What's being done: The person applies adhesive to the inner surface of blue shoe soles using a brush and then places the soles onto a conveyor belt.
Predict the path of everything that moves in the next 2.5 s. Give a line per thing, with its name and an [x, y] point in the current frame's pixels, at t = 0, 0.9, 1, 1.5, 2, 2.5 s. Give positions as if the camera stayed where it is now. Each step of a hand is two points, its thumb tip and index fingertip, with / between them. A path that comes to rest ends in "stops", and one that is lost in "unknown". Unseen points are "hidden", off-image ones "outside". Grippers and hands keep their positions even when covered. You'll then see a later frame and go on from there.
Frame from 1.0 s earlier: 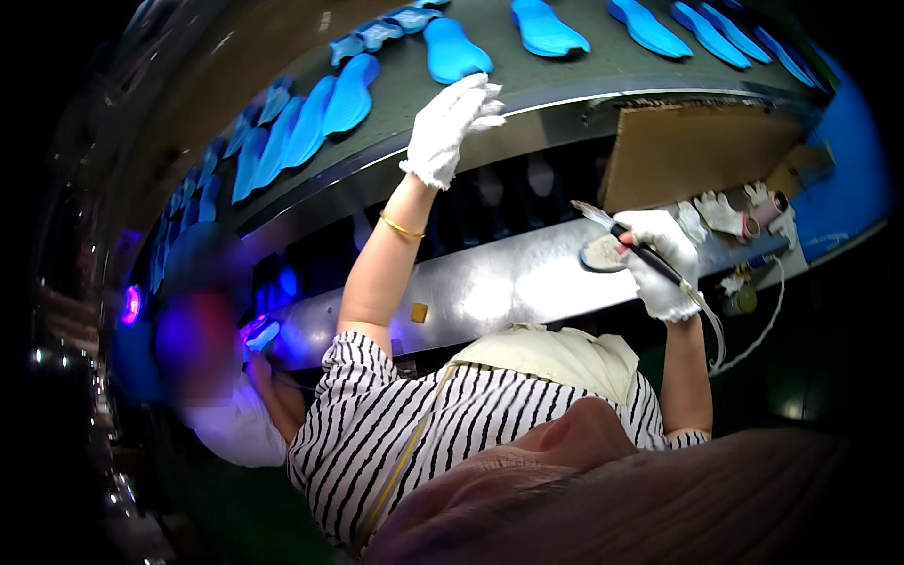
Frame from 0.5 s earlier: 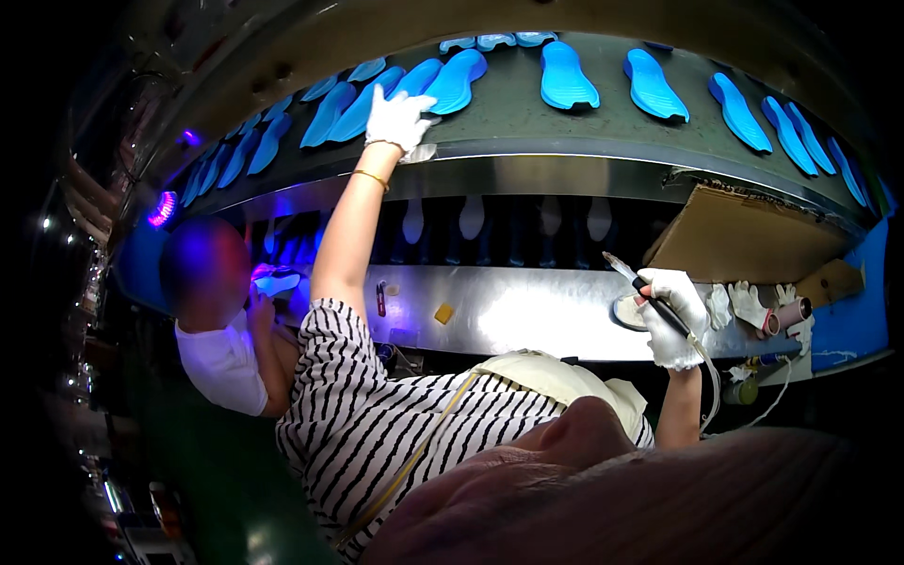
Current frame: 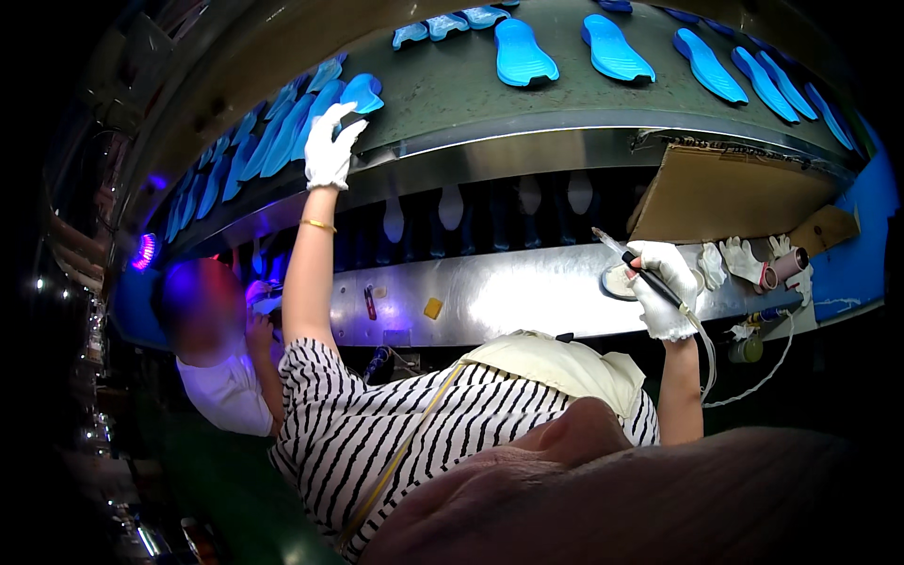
black-handled glue brush with tube: [643, 271] [634, 242] [636, 232] [597, 259] [613, 297] [591, 306]
blue shoe sole: [356, 99] [563, 270] [577, 268] [566, 263] [566, 282] [545, 213]
left hand: [358, 123]/[353, 110] [519, 196]/[577, 203] [534, 201]/[587, 204] [522, 196]/[583, 202] [527, 228]/[586, 247] [490, 204]/[584, 207]
right hand: [632, 276]/[639, 266] [618, 242]/[625, 229] [617, 230]/[625, 217] [584, 261]/[590, 241] [599, 302]/[605, 293] [579, 305]/[583, 294]

